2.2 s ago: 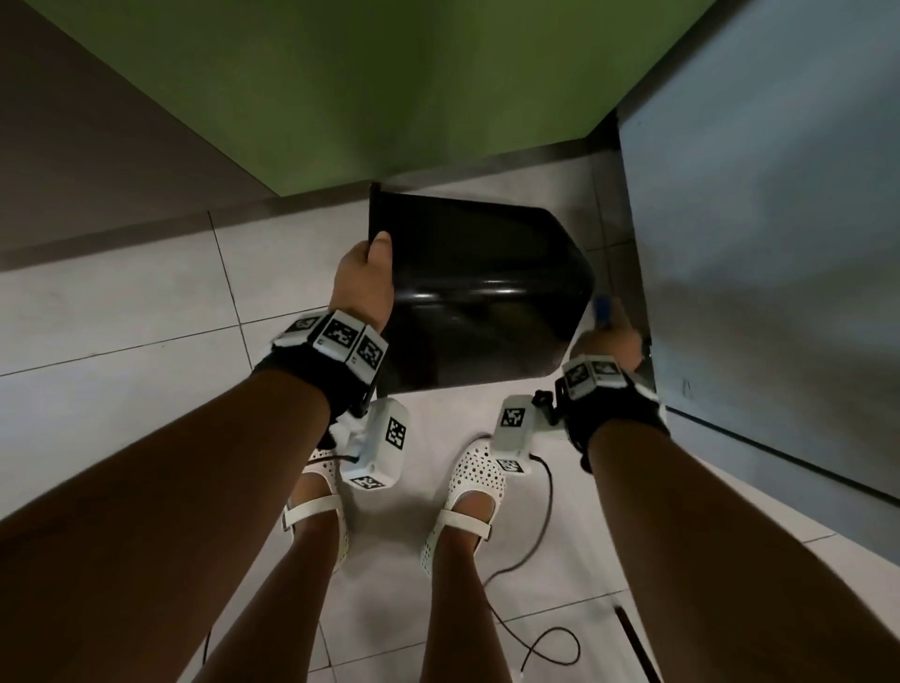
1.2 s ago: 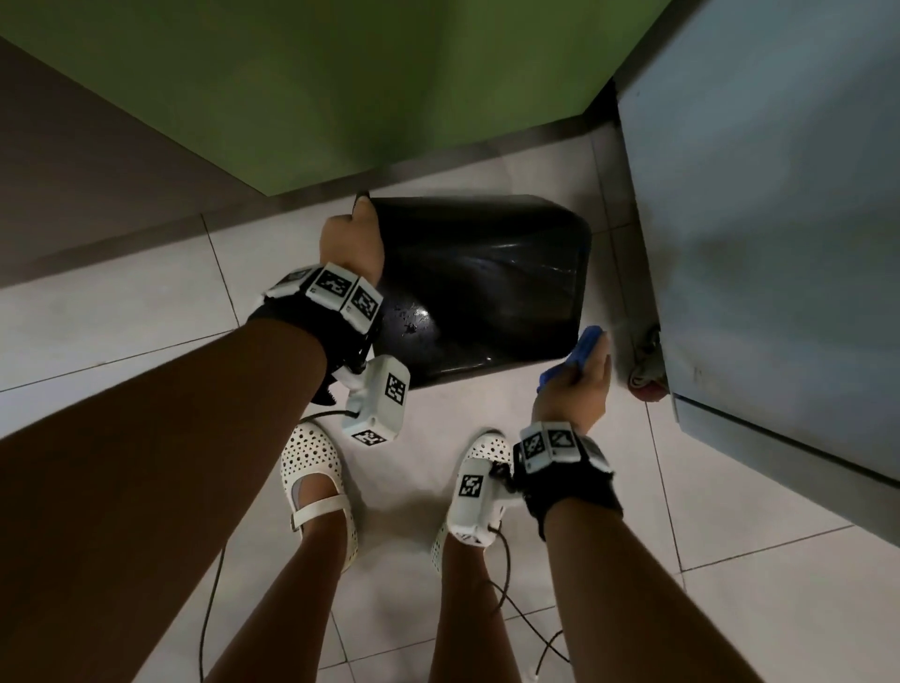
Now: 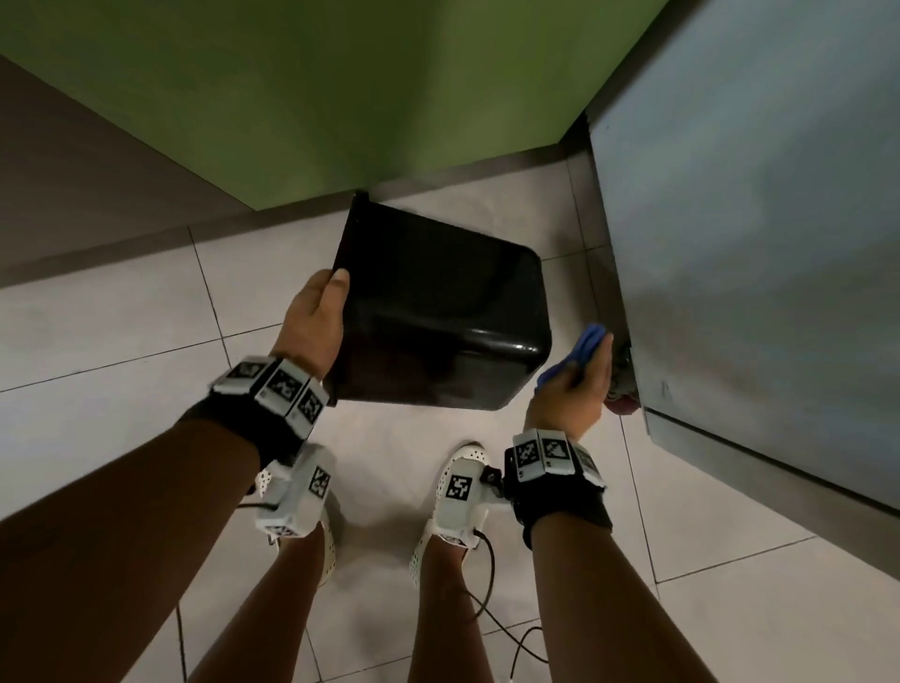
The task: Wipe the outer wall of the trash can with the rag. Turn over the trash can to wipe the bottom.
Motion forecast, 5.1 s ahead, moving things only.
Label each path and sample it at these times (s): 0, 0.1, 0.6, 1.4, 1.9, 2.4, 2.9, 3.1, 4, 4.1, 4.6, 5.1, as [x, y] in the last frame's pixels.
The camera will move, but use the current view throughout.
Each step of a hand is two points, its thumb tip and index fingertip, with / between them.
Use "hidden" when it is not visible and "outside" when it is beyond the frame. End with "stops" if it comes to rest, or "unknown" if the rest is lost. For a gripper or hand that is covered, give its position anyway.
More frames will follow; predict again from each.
black trash can: [436, 310] [434, 314] [434, 319] [433, 299] [423, 297] [428, 308] [413, 305] [400, 309] [413, 304] [421, 304] [415, 332] [415, 328]
blue rag: [578, 352] [566, 318] [438, 314] [565, 385] [555, 359] [526, 352] [381, 229] [348, 228] [394, 220] [451, 215] [428, 223] [450, 240]
left hand: [337, 268]/[355, 275] [332, 295]/[352, 302] [340, 283]/[362, 323] [299, 266]/[342, 301] [323, 290]/[310, 281] [329, 290]/[394, 316] [343, 269]/[334, 248] [350, 262]/[340, 242] [344, 280]/[330, 257] [343, 281]/[329, 256] [324, 313]/[308, 304] [390, 247]/[399, 245]
right hand: [571, 356]/[605, 330] [561, 337]/[599, 294] [411, 355]/[411, 296] [583, 371]/[591, 352] [558, 324]/[537, 319] [523, 326]/[528, 308] [410, 243]/[389, 189] [371, 234]/[334, 183] [411, 223]/[384, 198] [466, 227]/[448, 196] [438, 235]/[412, 213] [458, 263]/[457, 208]

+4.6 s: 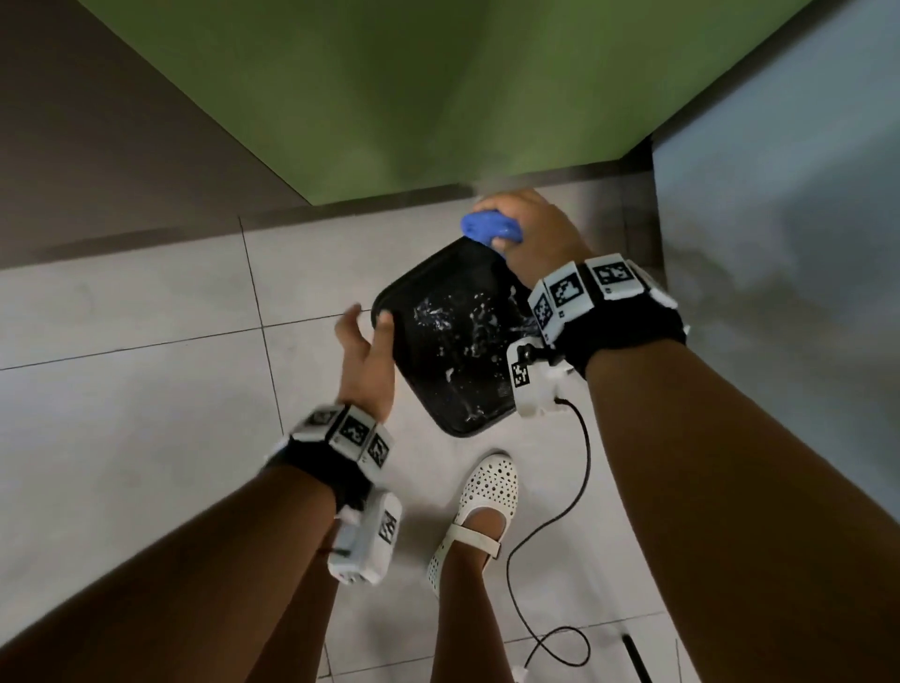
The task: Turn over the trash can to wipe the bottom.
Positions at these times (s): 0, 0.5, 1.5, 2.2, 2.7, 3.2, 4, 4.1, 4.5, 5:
black trash can: [467, 335] [467, 331] [477, 323] [485, 328] [498, 322] [497, 320] [496, 321] [498, 321] [490, 323] [490, 323]
blue rag: [489, 227] [511, 246] [540, 252] [526, 301] [494, 322] [473, 340] [521, 399] [552, 380] [534, 328] [538, 312]
left hand: [381, 309]/[362, 299] [450, 248]/[455, 246] [407, 280]/[411, 276] [436, 233]/[458, 236] [432, 236]/[453, 238] stops
right hand: [500, 239]/[474, 215] [518, 269]/[521, 214] [549, 283]/[544, 226] [516, 344]/[508, 286] [496, 367]/[464, 313] [480, 380]/[444, 340] [536, 422]/[495, 405] [576, 401]/[537, 366] [555, 322]/[565, 307] [490, 350]/[539, 279]

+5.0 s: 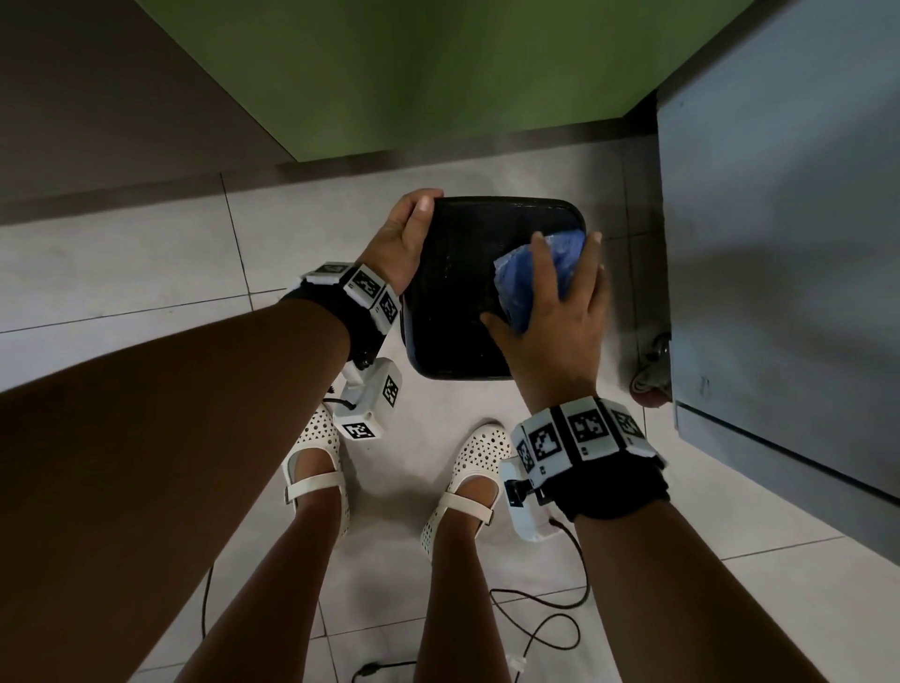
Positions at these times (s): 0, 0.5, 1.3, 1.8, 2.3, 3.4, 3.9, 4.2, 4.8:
black trash can: [485, 287] [487, 289] [489, 287] [488, 291] [481, 287] [492, 277] [498, 274] stops
blue rag: [534, 275] [538, 285] [546, 271] [514, 274] [487, 287] [504, 231] [535, 348] [544, 235] [564, 204]
left hand: [424, 196]/[442, 196] [423, 197]/[440, 196] [421, 192]/[437, 192] [422, 198]/[435, 196] [425, 197]/[438, 195] [422, 191]/[440, 191] [420, 187]/[441, 191] [420, 189]/[438, 187] [409, 178]/[440, 190]
right hand: [485, 313]/[536, 239] [531, 356]/[538, 287] [564, 285]/[565, 254] [567, 335]/[547, 309] [491, 253]/[517, 176] [468, 239]/[496, 187] [538, 387]/[502, 346] [543, 230]/[560, 189] [543, 198]/[579, 165]

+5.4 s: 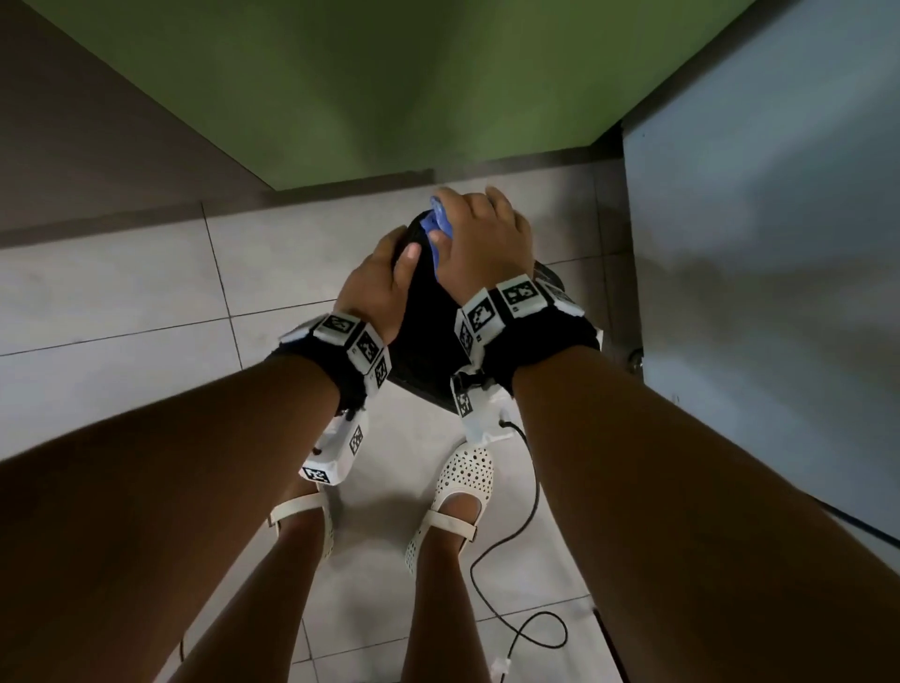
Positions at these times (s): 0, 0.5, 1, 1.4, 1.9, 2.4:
black trash can: [447, 313] [447, 314] [441, 311] [466, 312] [437, 308] [439, 308]
blue rag: [437, 225] [480, 221] [481, 221] [557, 295] [455, 201] [533, 305]
left hand: [410, 243]/[404, 226] [403, 239]/[404, 225] [405, 240]/[407, 214] [404, 239]/[401, 211] [402, 224]/[397, 210] [403, 223]/[400, 225]
right hand: [435, 227]/[439, 183] [463, 215]/[476, 208] [459, 218]/[471, 214] [558, 279]/[575, 284] [456, 209]/[463, 172] [530, 297]/[545, 299]

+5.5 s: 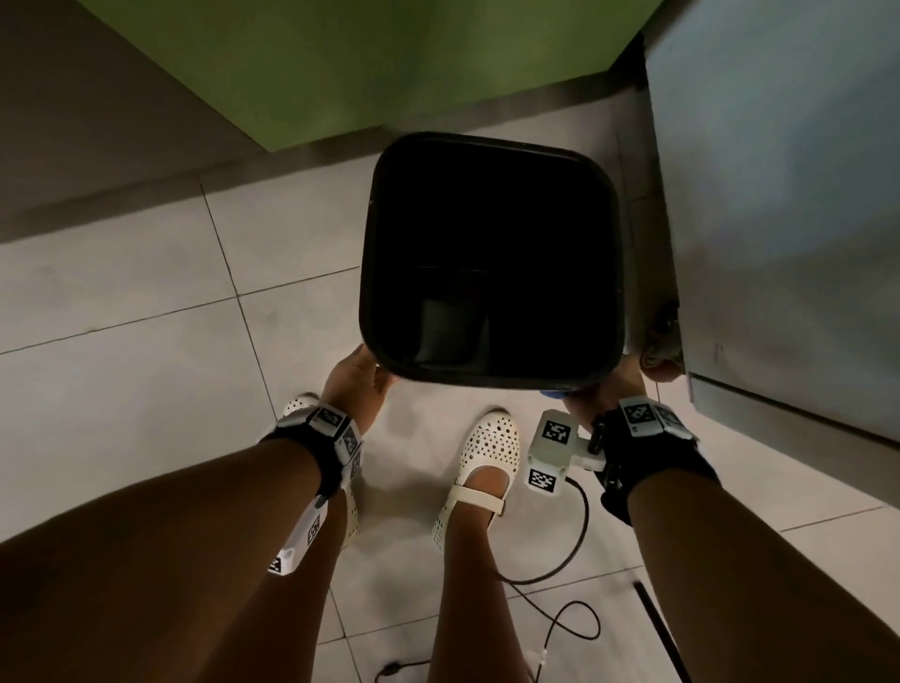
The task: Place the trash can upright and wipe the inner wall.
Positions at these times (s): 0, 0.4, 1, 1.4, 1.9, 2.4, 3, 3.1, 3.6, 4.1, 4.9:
black trash can: [492, 262] [473, 327] [462, 339] [453, 348] [459, 336] [460, 347] [459, 359] [460, 359] [462, 355] [472, 351] [433, 356]
blue rag: hidden hidden [413, 226] [425, 212] [446, 225] [502, 215] [461, 225] [461, 227] [527, 244] [546, 248] [438, 222]
left hand: [390, 369]/[389, 359] [356, 405]/[357, 375] [365, 189]/[394, 218] [367, 196]/[392, 217] [365, 205]/[368, 247] [416, 217]/[406, 229] [432, 237]/[436, 235] [431, 235]/[437, 235] [433, 232]/[440, 233] [435, 238]/[440, 238] [404, 220]/[398, 251]

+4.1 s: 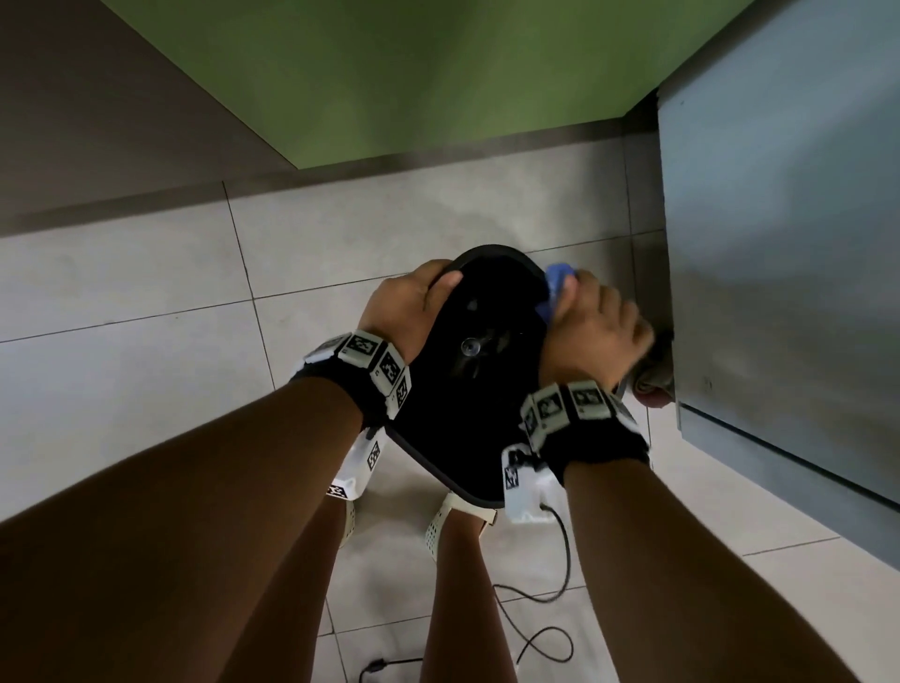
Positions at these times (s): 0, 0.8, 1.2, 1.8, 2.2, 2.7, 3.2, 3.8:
black trash can: [481, 375] [444, 376] [447, 371] [453, 369] [454, 374] [461, 368] [468, 362] [473, 350]
blue rag: [555, 284] [458, 254] [538, 277] [549, 287] [471, 249] [507, 275] [576, 351] [568, 296]
left hand: [454, 270]/[458, 267] [428, 252]/[418, 277] [434, 258]/[427, 268] [423, 262]/[420, 268] [428, 279]/[418, 276] [428, 253]/[428, 251] [428, 249]/[425, 243] [415, 248]/[408, 239]
right hand: [574, 275]/[581, 282] [469, 246]/[488, 265] [540, 272]/[563, 261] [546, 277]/[572, 263] [466, 239]/[469, 208] [501, 283]/[516, 252] [580, 346]/[613, 341] [560, 299]/[584, 278]

